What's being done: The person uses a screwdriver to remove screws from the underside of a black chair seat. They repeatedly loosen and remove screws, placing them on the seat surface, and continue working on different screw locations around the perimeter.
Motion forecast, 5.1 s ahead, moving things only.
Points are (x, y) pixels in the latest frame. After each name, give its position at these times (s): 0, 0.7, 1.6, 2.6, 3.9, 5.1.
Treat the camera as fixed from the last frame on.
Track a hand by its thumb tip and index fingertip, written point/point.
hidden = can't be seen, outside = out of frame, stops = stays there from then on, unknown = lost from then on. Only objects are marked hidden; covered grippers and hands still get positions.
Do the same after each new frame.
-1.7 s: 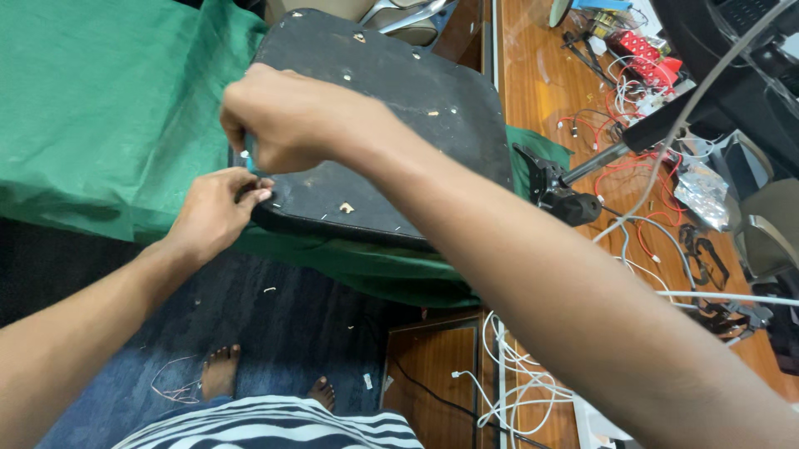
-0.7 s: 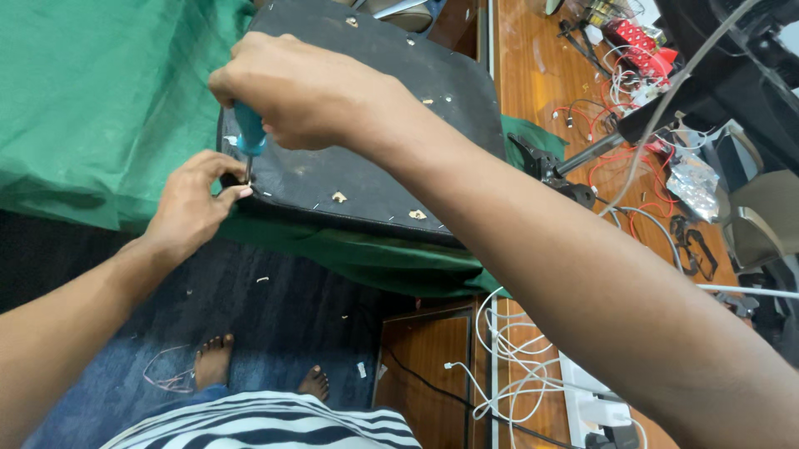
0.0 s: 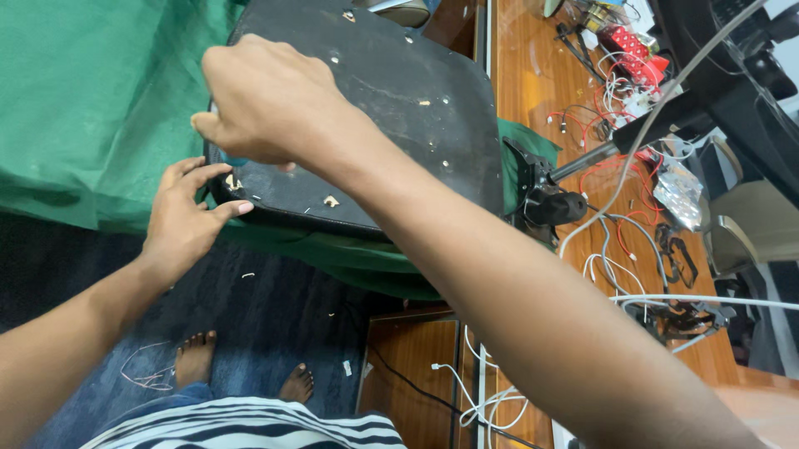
blue-handled screwdriver: (233, 161) (331, 108) (304, 215) (282, 173) (250, 160) (254, 162)
left hand: (247, 207)/(228, 168) (230, 188)/(229, 177) (228, 197)/(232, 173) (245, 188)/(242, 172) (242, 194)/(241, 179) (246, 190)/(243, 182)
right hand: (216, 116)/(255, 109) (363, 97)/(366, 125) (310, 237)/(332, 204) (296, 160)/(306, 138) (260, 153)/(278, 118) (248, 120)/(306, 128)

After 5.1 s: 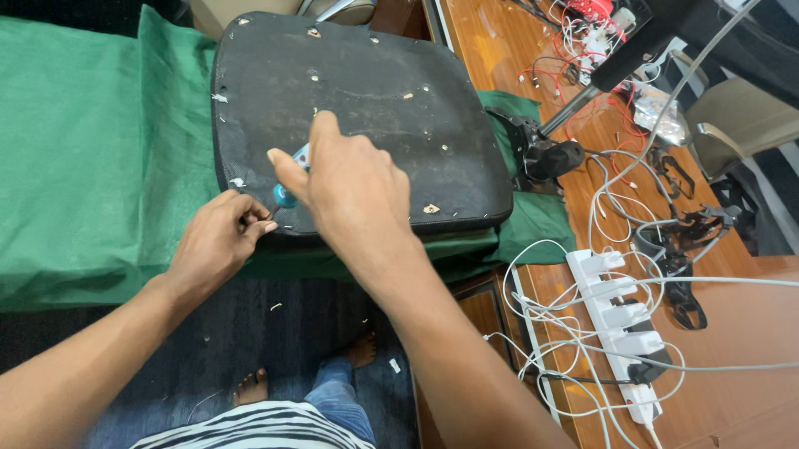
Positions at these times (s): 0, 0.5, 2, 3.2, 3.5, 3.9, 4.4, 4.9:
blue-handled screwdriver: (286, 193) (277, 202) (282, 205) (293, 175) (291, 213) (278, 214) (276, 211) (269, 197)
small screw with beige clip: hidden hidden (248, 232) hidden hidden (248, 236) (253, 238) (257, 246)
left hand: (270, 224)/(264, 217) (270, 226)/(262, 218) (260, 202)/(241, 212) (307, 212)/(309, 184) (272, 217)/(268, 196) (255, 219)/(217, 223) (259, 221)/(210, 212) (265, 221)/(258, 217)
right hand: (272, 157)/(323, 149) (300, 207)/(274, 171) (296, 208)/(284, 188) (290, 192)/(312, 160) (330, 215)/(293, 207) (304, 217)/(269, 200) (275, 197)/(293, 179) (269, 225)/(241, 187)

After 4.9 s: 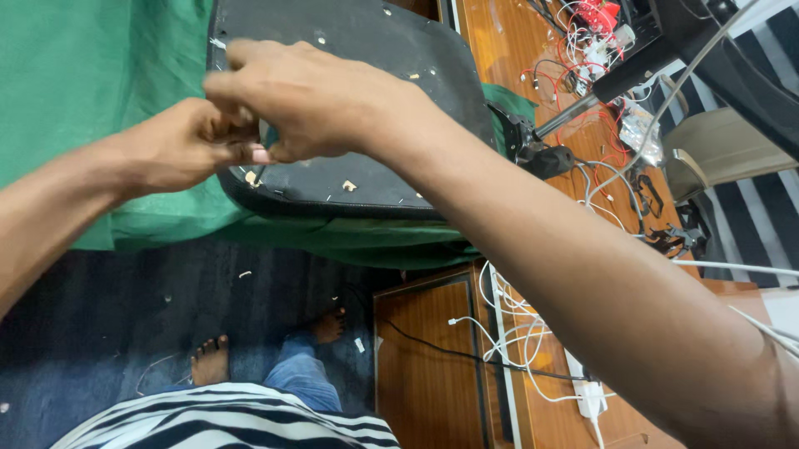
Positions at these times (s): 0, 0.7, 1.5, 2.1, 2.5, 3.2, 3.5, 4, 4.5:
blue-handled screwdriver: (270, 135) (246, 92) (289, 132) (272, 138) (266, 119) (254, 92) (265, 101) (266, 95) (255, 99)
small screw with beige clip: (252, 180) (263, 181) (241, 164) (240, 172) (247, 173) (246, 177) (244, 177) (249, 181) (251, 183)
left hand: (260, 160)/(252, 156) (263, 131)/(246, 81) (225, 119)/(229, 99) (213, 159)/(223, 131) (263, 126)/(264, 106) (285, 127)/(270, 64) (276, 134)/(267, 75) (273, 118)/(271, 60) (258, 129)/(275, 74)
right hand: (269, 161)/(247, 114) (228, 110)/(226, 49) (282, 112)/(322, 95) (295, 132)/(278, 108) (242, 83)/(255, 38) (250, 84)/(254, 12) (251, 84)/(268, 27) (279, 90)/(267, 23) (249, 93)/(254, 36)

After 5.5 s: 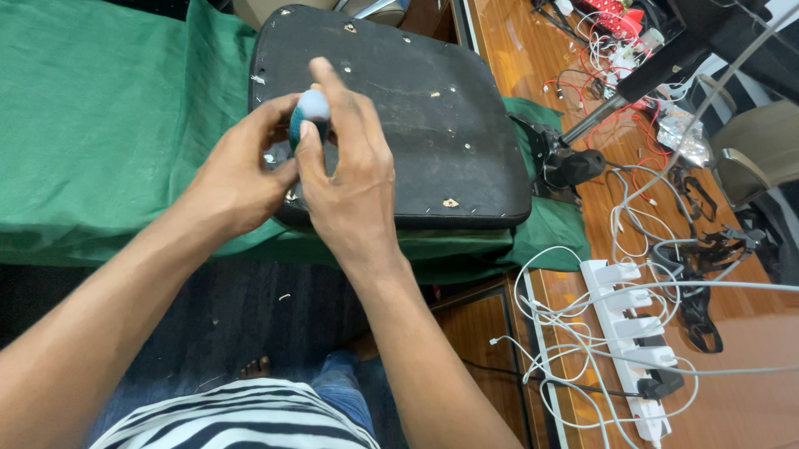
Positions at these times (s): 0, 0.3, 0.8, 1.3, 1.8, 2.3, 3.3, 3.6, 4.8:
blue-handled screwdriver: (303, 126) (308, 130) (311, 122) (330, 126) (327, 126) (344, 122) (316, 105) (313, 107) (314, 120)
small screw with beige clip: (291, 196) hidden hidden hidden hidden hidden (320, 169) (325, 173) hidden
left hand: (306, 158)/(312, 101) (309, 159)/(307, 113) (315, 152)/(312, 121) (328, 157)/(322, 113) (327, 160)/(320, 122) (322, 173)/(315, 108) (319, 147)/(321, 99) (330, 145)/(324, 107) (310, 162)/(294, 120)
right hand: (297, 126)/(309, 68) (311, 128)/(314, 80) (304, 127)/(315, 80) (340, 130)/(343, 74) (327, 127)/(337, 84) (349, 121)/(351, 66) (327, 107)/(336, 59) (326, 108)/(336, 56) (319, 126)/(321, 68)

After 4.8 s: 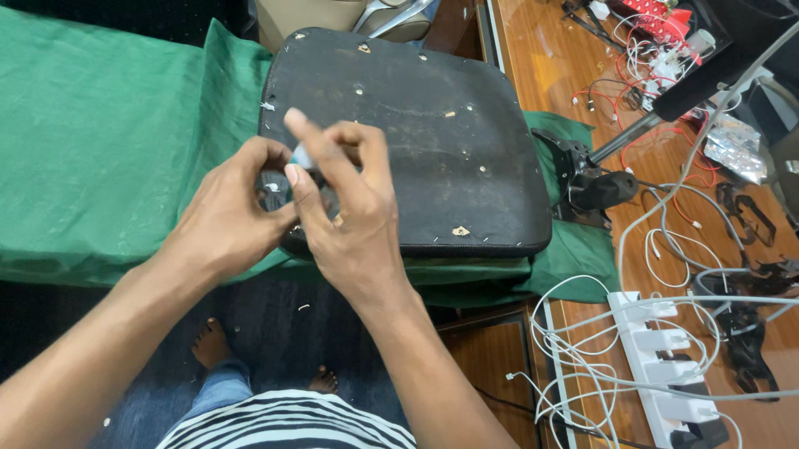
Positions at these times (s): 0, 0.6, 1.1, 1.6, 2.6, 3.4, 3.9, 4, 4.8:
blue-handled screwdriver: (301, 165) (295, 177) (309, 164) (416, 254) (411, 258) stops
left hand: (302, 203)/(287, 160) (295, 201)/(297, 159) (310, 210)/(298, 160) (293, 229)/(312, 218) (314, 228)/(293, 218) (306, 229)/(292, 221) (307, 228)/(305, 219) stops
right hand: (299, 177)/(297, 120) (280, 182)/(292, 134) (321, 153)/(327, 121) (432, 192)/(420, 185) (430, 201)/(416, 191) stops

